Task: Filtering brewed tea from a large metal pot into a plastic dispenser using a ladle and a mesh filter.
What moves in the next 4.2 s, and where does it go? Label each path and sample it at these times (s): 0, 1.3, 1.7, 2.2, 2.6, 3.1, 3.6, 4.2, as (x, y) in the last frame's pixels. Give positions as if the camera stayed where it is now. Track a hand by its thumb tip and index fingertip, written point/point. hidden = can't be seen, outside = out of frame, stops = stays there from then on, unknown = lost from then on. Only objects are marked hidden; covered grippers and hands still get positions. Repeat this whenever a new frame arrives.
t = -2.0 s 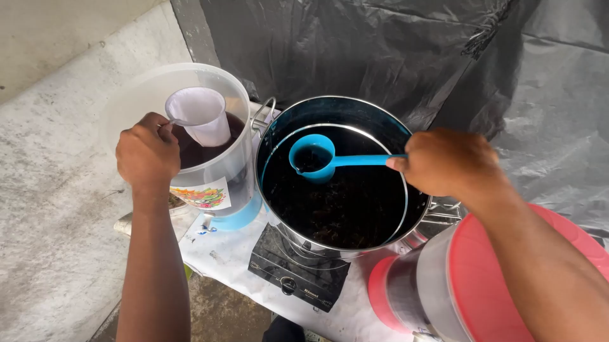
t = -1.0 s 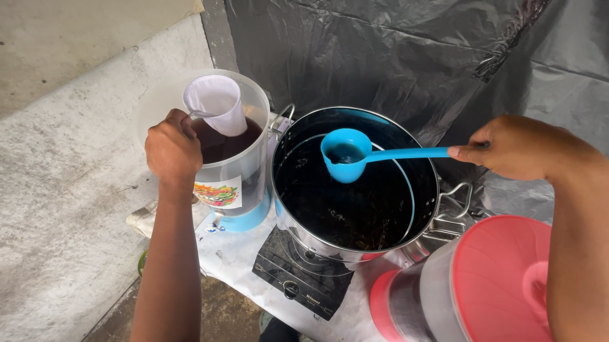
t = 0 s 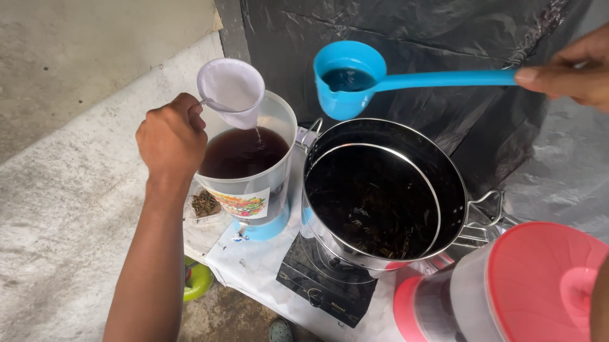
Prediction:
blue plastic ladle: (362, 81) (239, 86) (236, 84) (242, 82) (246, 84) (246, 76) (244, 78) (240, 80)
white mesh filter with wire handle: (231, 91) (224, 135) (224, 132) (229, 129) (231, 131) (229, 123) (228, 125) (224, 127)
left hand: (185, 124)/(197, 118) (194, 154)/(198, 157) (194, 151)/(198, 154) (199, 148)/(203, 150) (201, 147)/(205, 148) (198, 139)/(201, 143) (196, 140)/(199, 145) (192, 143)/(195, 147)
right hand: (507, 73)/(538, 100) (325, 99)/(341, 107) (324, 105)/(340, 108) (328, 109)/(345, 109) (329, 115)/(347, 116) (333, 110)/(349, 110) (332, 112)/(348, 112) (330, 115)/(346, 114)

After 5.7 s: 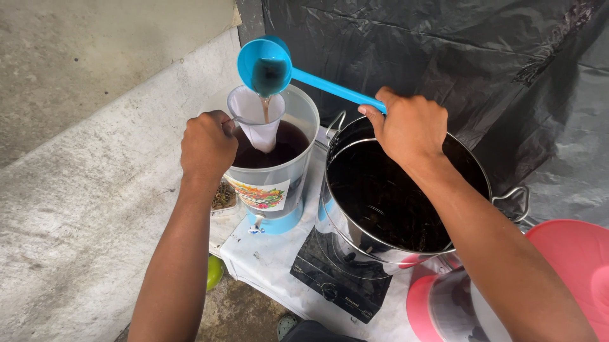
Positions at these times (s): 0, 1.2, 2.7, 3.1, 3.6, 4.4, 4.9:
blue plastic ladle: (274, 67) (276, 65) (350, 53) (411, 146) (392, 217) (400, 216) (385, 221)
white mesh filter with wire handle: (257, 113) (260, 112) (247, 94) (253, 95) (269, 118) stops
left hand: (223, 127)/(226, 131) (227, 126)/(230, 127) (217, 127)/(227, 122) (221, 135)/(233, 127) (240, 135)/(242, 138) (231, 139)/(241, 141) (231, 139)/(240, 141)
right hand: (367, 110)/(381, 107) (372, 111)/(384, 108) (456, 107)/(469, 127) (543, 166)/(550, 181) (445, 198)/(446, 208) (435, 216)/(426, 218) (433, 206)/(428, 213)

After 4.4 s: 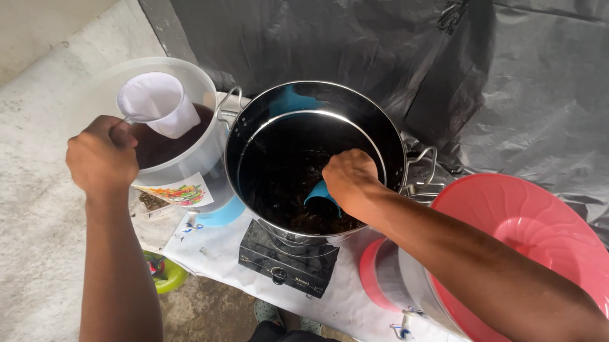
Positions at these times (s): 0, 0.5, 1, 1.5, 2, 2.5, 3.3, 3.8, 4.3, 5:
blue plastic ladle: (322, 195) (307, 201) (295, 199) (289, 174) (316, 167) (321, 180) (298, 204) (293, 171) (321, 164) (329, 204)
white mesh filter with wire handle: (156, 103) (155, 104) (155, 106) (153, 107) (150, 107) (141, 104) (139, 101) stops
right hand: (356, 189)/(348, 192) (354, 178)/(349, 186) (344, 174)/(338, 186) (339, 173)/(342, 186) (363, 186)/(348, 186) (355, 186)/(349, 184) (359, 179)/(349, 195) (348, 179)/(340, 184) (359, 177)/(352, 176) (363, 188)/(356, 192)

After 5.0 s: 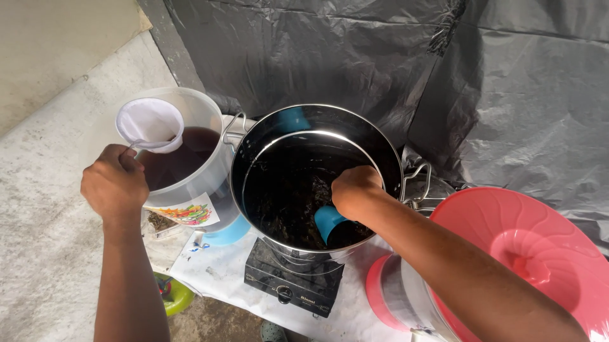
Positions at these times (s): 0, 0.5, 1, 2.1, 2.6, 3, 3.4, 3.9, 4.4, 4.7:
blue plastic ladle: (330, 219) (296, 220) (290, 177) (291, 207) (281, 217) (290, 190) (321, 180) (339, 212) (297, 232) (279, 214)
right hand: (363, 203)/(357, 207) (352, 198)/(348, 213) (364, 172)/(360, 177) (355, 197)/(348, 205) (341, 202)/(333, 206) (350, 186)/(347, 197) (355, 181)/(352, 188) (370, 184)/(367, 193) (340, 211)/(359, 203) (329, 205)/(339, 206)

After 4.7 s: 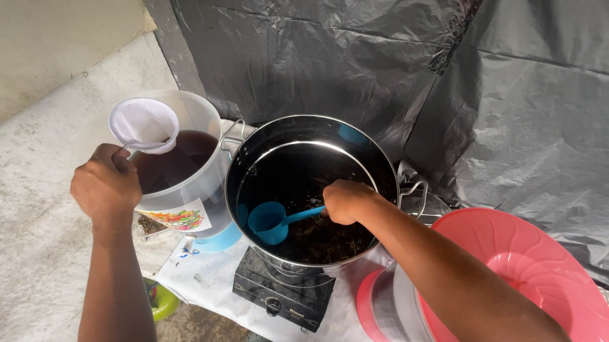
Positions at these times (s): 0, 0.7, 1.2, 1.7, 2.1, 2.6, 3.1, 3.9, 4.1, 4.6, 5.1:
blue plastic ladle: (273, 222) (316, 191) (335, 219) (286, 239) (273, 212) (315, 191) (325, 225) (280, 209) (292, 193) (324, 195) (315, 225)
right hand: (325, 215)/(335, 217) (359, 197)/(354, 200) (364, 199)/(362, 205) (337, 217)/(350, 219) (327, 208)/(341, 210) (359, 200)/(356, 204) (361, 204)/(361, 208) (335, 205)/(339, 211) (349, 199)/(346, 201) (361, 199)/(357, 202) (356, 206)/(359, 210)

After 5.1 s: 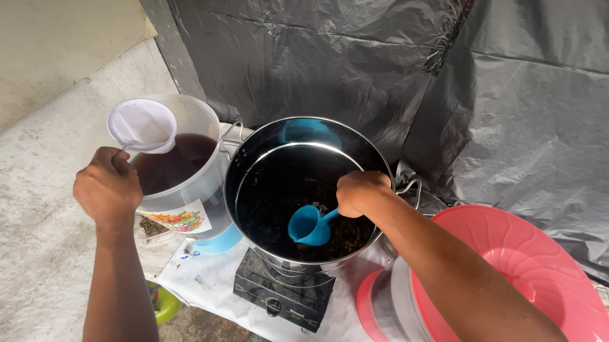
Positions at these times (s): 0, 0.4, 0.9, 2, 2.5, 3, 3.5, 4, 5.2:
blue plastic ladle: (312, 225) (274, 217) (303, 188) (293, 236) (277, 205) (316, 191) (330, 221) (292, 240) (332, 210)
right hand: (352, 207)/(355, 211) (322, 210)/(334, 210) (352, 193)/(349, 199) (341, 210)/(347, 216) (346, 207)/(341, 215) (355, 198)/(350, 202) (364, 201)/(361, 208) (345, 211)/(349, 218) (360, 199)/(359, 203)

